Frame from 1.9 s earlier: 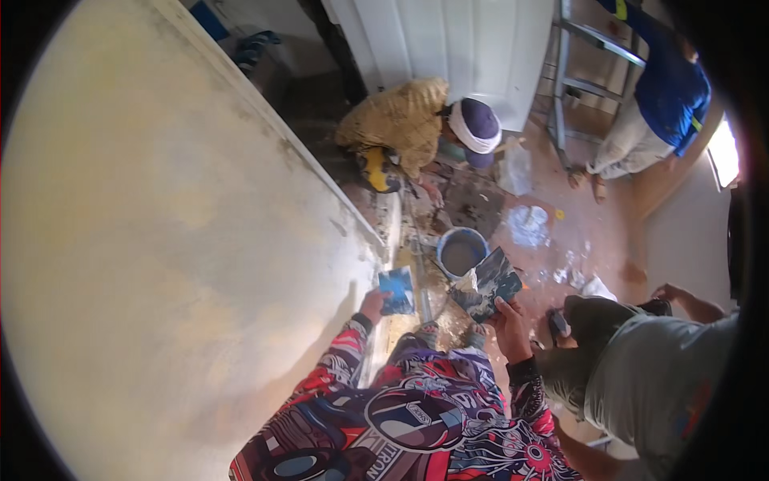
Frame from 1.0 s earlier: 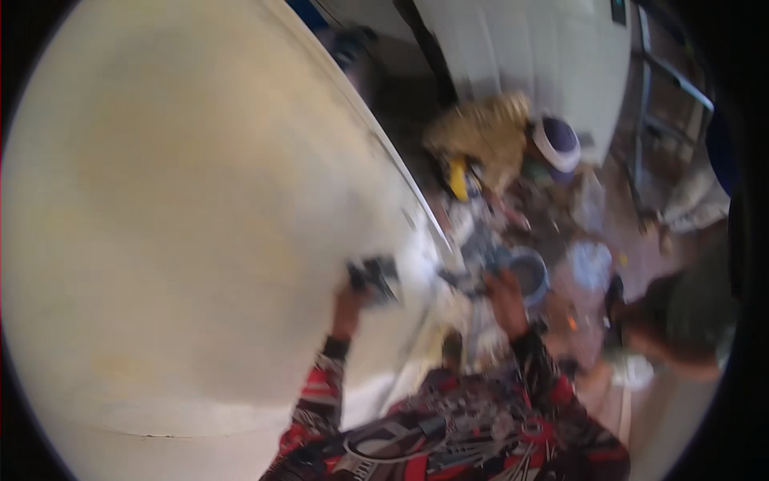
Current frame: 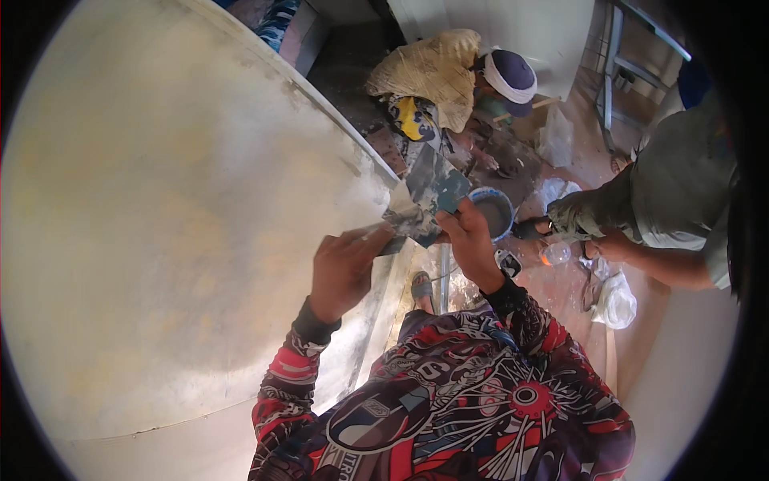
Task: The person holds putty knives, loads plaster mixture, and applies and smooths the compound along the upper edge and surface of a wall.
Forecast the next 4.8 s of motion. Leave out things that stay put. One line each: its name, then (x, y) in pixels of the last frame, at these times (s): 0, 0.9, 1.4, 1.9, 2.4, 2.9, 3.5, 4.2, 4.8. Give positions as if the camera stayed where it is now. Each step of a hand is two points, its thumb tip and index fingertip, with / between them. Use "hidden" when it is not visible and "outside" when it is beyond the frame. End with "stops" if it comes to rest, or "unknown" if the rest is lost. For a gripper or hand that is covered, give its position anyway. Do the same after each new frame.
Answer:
single flat metal putty blade: (387, 239) (282, 91) (262, 69) (263, 81) (249, 71) (260, 92) (258, 88) (259, 88) (269, 90)
fanned bunch of plaster-smeared putty blades: (427, 196) (424, 210) (425, 214) (426, 210) (423, 212) (436, 209) (443, 212) (455, 212) (452, 206)
left hand: (367, 254)/(388, 230) (251, 97)/(278, 88) (261, 75)/(267, 71) (260, 89)/(266, 86) (251, 80)/(254, 80) (256, 100)/(262, 95) (257, 100)/(265, 89) (261, 97)/(261, 95) (268, 105)/(276, 95)
right hand: (440, 215)/(437, 207) (437, 224)/(434, 216) (435, 229)/(433, 217) (435, 223)/(432, 216) (432, 228)/(429, 218) (447, 223)/(444, 213) (453, 226)/(450, 214) (465, 229)/(462, 218) (462, 221)/(460, 213)

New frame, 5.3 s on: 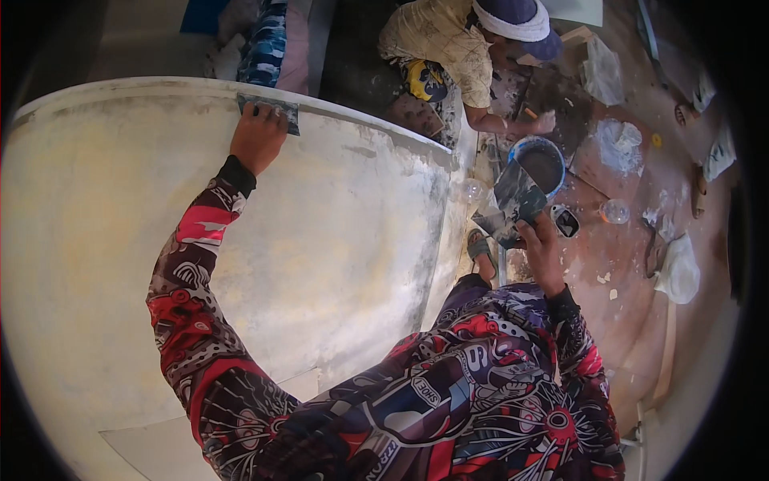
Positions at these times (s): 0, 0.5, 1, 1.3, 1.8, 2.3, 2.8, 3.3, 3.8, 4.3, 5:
single flat metal putty blade: (269, 113) (271, 108) (268, 116) (289, 144) (276, 109) (220, 82) (224, 97) (164, 86) (162, 82) (188, 90) (208, 101)
fanned bunch of plaster-smeared putty blades: (509, 206) (515, 211) (524, 203) (532, 196) (538, 194) (532, 199) (526, 191) (520, 194) (524, 195) (520, 198) (518, 198)
left hand: (275, 126)/(280, 115) (277, 114)/(278, 109) (278, 137)/(278, 123) (297, 153)/(297, 149) (281, 127)/(289, 107) (227, 91)/(227, 78) (226, 111)/(232, 95) (167, 99)/(170, 79) (154, 104)/(162, 81) (190, 99)/(193, 85) (213, 115)/(215, 103)
right hand: (520, 223)/(519, 210) (526, 230)/(524, 214) (534, 220)/(533, 207) (542, 215)/(541, 205) (553, 212)/(549, 200) (549, 218)/(545, 207) (545, 210)/(541, 198) (535, 214)/(532, 200) stops

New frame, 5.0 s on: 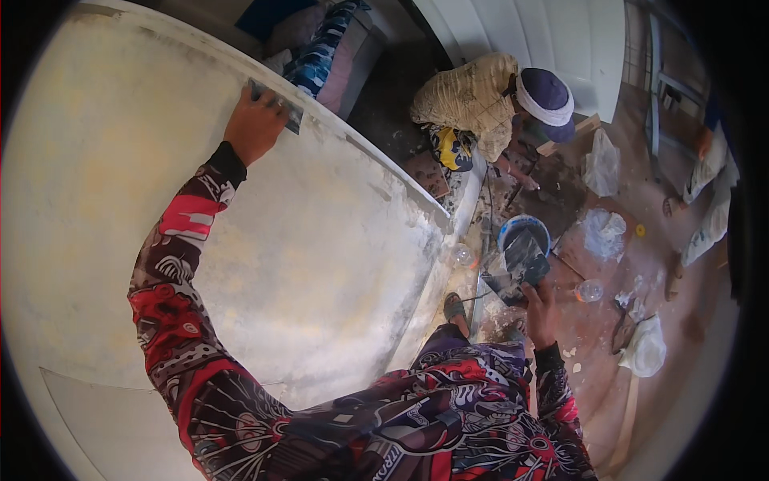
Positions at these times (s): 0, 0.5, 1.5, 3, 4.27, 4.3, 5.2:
single flat metal putty blade: (276, 106) (427, 232) (486, 272) (501, 268) (478, 268) (478, 269) (489, 278)
fanned bunch of plaster-smeared putty blades: (515, 267) (529, 260) (534, 344) (526, 456) (531, 410) (531, 410) (610, 361)
left hand: (277, 120)/(282, 109) (421, 232)/(416, 234) (484, 270)/(480, 266) (498, 268)/(497, 260) (477, 269)/(477, 265) (477, 268)/(477, 264) (486, 276)/(486, 275)
right hand: (528, 285)/(528, 273) (532, 279)/(531, 270) (523, 361)/(530, 353) (510, 464)/(519, 459) (516, 423)/(524, 416) (516, 423)/(525, 416) (606, 381)/(610, 369)

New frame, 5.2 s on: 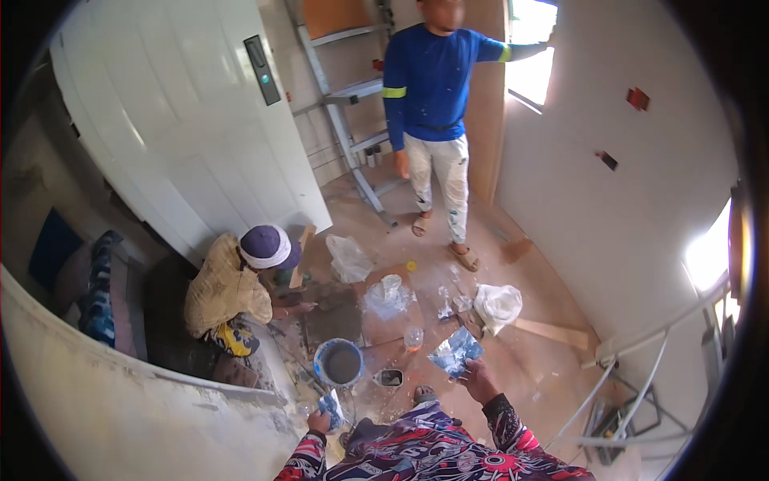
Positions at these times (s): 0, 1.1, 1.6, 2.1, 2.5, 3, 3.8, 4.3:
single flat metal putty blade: (330, 409) (314, 414) (223, 412) (262, 399) (286, 409) hidden (36, 315) (61, 179)
fanned bunch of plaster-smeared putty blades: (455, 352) (372, 353) (298, 362) (281, 356) (286, 357) (308, 367) (312, 359) (329, 336)
left hand: (327, 410)/(327, 409) (313, 417)/(311, 411) (229, 422)/(225, 416) (259, 421)/(259, 396) (285, 425)/(282, 409) unknown
right hand: (468, 361)/(463, 354) (388, 350)/(384, 349) (313, 360)/(301, 354) (298, 358)/(289, 354) (296, 361)/(289, 356) (319, 368)/(311, 361) (324, 357)/(317, 356) (339, 334)/(332, 332)

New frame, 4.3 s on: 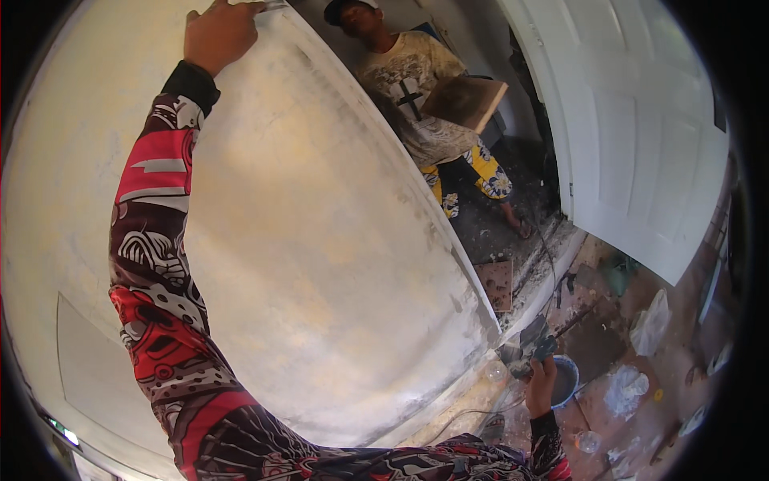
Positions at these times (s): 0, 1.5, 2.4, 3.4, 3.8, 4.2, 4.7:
single flat metal putty blade: (264, 6) (224, 25) (267, 50) outside outside (261, 38) outside
fanned bunch of plaster-smeared putty blades: (526, 348) (529, 343) (546, 342) (544, 337) (540, 343) stops
left hand: (242, 20)/(261, 2) (186, 39)/(214, 15) (233, 51)/(261, 40) (187, 3)/outside (213, 10)/outside (238, 46)/(258, 34) (184, 7)/outside
right hand: (533, 359)/(533, 348) (534, 356)/(535, 347) (552, 351)/(552, 340) (550, 351)/(551, 338) (545, 357)/(546, 345) stops

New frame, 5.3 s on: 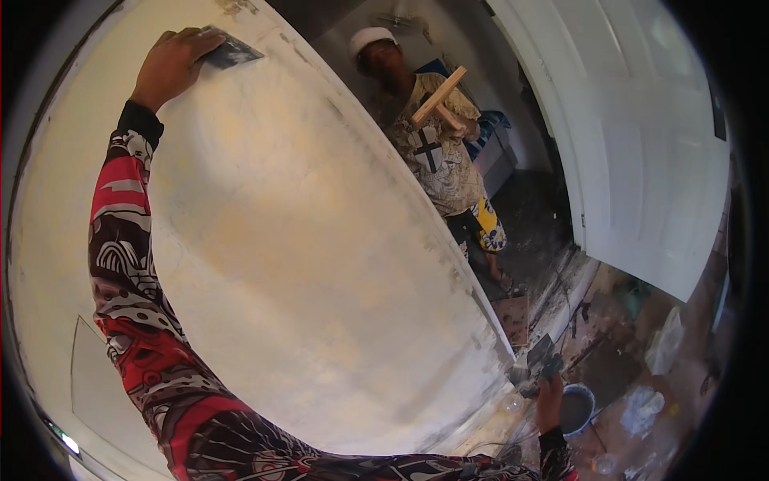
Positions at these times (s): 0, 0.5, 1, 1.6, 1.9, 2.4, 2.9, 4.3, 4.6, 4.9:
single flat metal putty blade: (228, 49) (267, 30) (286, 89) (263, 80) (270, 36) (314, 84) (282, 66) (314, 131) (378, 203) (474, 367)
fanned bunch of plaster-smeared putty blades: (536, 367) (545, 372) (548, 374) (541, 375) (547, 374) (539, 374) (542, 376) (549, 380) (553, 380) (538, 384)
left hand: (192, 49)/(220, 30) (239, 41)/(259, 24) (255, 84)/(281, 72) (230, 82)/(265, 66) (240, 44)/(267, 25) (288, 86)/(310, 77) (247, 69)/(284, 53) (287, 130)/(310, 125) (343, 213)/(373, 200) (471, 375)/(475, 372)
right hand: (542, 378)/(542, 370) (550, 385)/(552, 374) (552, 387)/(553, 374) (546, 388)/(548, 378) (552, 387)/(553, 378) (545, 389)/(545, 381) (548, 390)/(549, 380) (554, 394)/(555, 382) (556, 398)/(557, 386) (550, 395)/(547, 394)

